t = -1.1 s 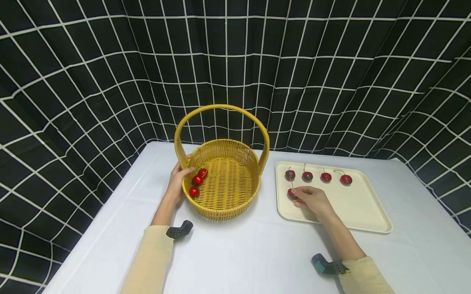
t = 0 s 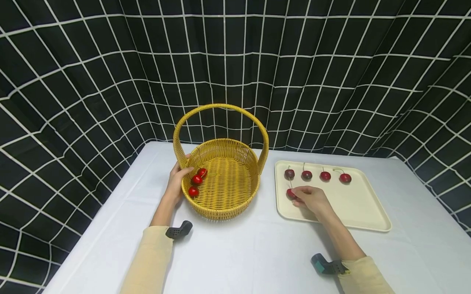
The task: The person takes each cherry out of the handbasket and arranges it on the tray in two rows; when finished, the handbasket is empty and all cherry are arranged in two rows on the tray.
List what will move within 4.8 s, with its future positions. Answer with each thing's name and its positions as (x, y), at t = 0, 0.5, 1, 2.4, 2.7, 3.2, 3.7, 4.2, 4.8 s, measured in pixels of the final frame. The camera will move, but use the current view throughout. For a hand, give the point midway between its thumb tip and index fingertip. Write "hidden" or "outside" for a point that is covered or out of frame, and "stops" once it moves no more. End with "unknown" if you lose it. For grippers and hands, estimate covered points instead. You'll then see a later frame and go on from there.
right hand: (300, 191) (301, 191) (303, 190) (315, 179) (317, 173) (311, 169) (294, 165) (275, 161) (251, 161)

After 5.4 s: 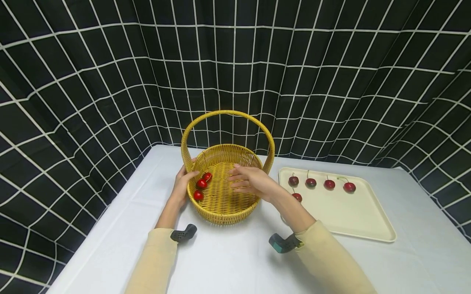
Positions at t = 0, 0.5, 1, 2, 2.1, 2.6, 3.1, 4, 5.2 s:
red cherry: (199, 196) (199, 196) (199, 196) (199, 196) (199, 196) (199, 196) (206, 192) (226, 183) (255, 192)
right hand: (236, 170) (228, 175) (218, 180) (204, 185) (204, 187) (198, 197) (207, 192) (229, 181) (259, 191)

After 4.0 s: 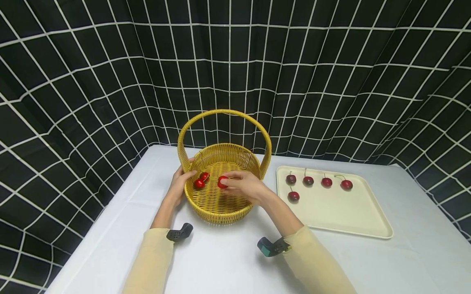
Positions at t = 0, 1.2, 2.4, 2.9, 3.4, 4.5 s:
red cherry: (223, 182) (252, 191) (294, 192) (304, 193) (309, 195) (309, 198)
right hand: (226, 180) (256, 190) (300, 190) (311, 190) (315, 193) (317, 195)

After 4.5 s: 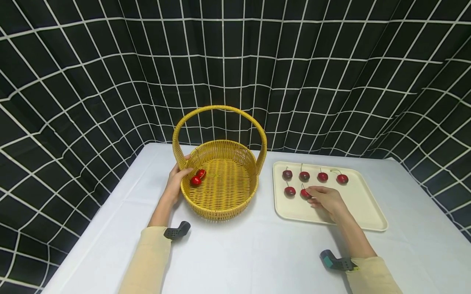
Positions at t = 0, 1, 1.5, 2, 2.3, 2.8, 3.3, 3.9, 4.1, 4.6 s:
right hand: (313, 190) (315, 189) (317, 189) (319, 188) (323, 187) (330, 177) (328, 171) (313, 172) (309, 172) (294, 172)

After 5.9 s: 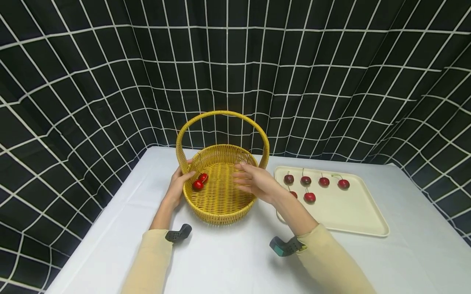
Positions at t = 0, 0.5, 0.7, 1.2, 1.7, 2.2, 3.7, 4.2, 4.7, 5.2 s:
red cherry: (197, 185) (197, 185) (197, 185) (197, 185) (197, 185) (197, 185) (194, 193) (196, 193) (205, 186) (214, 185)
right hand: (242, 166) (233, 168) (231, 171) (223, 176) (218, 178) (211, 179) (196, 192) (198, 192) (206, 184) (215, 184)

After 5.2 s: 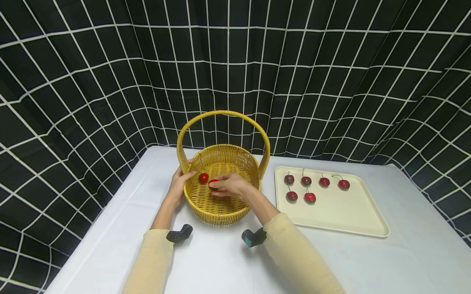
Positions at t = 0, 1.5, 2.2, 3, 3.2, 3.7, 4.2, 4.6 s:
red cherry: (214, 185) (248, 186) (278, 190) (312, 189) (315, 190) (326, 195) (331, 199) (331, 200)
right hand: (216, 184) (251, 186) (280, 190) (316, 188) (321, 188) (331, 193) (335, 200) (337, 200)

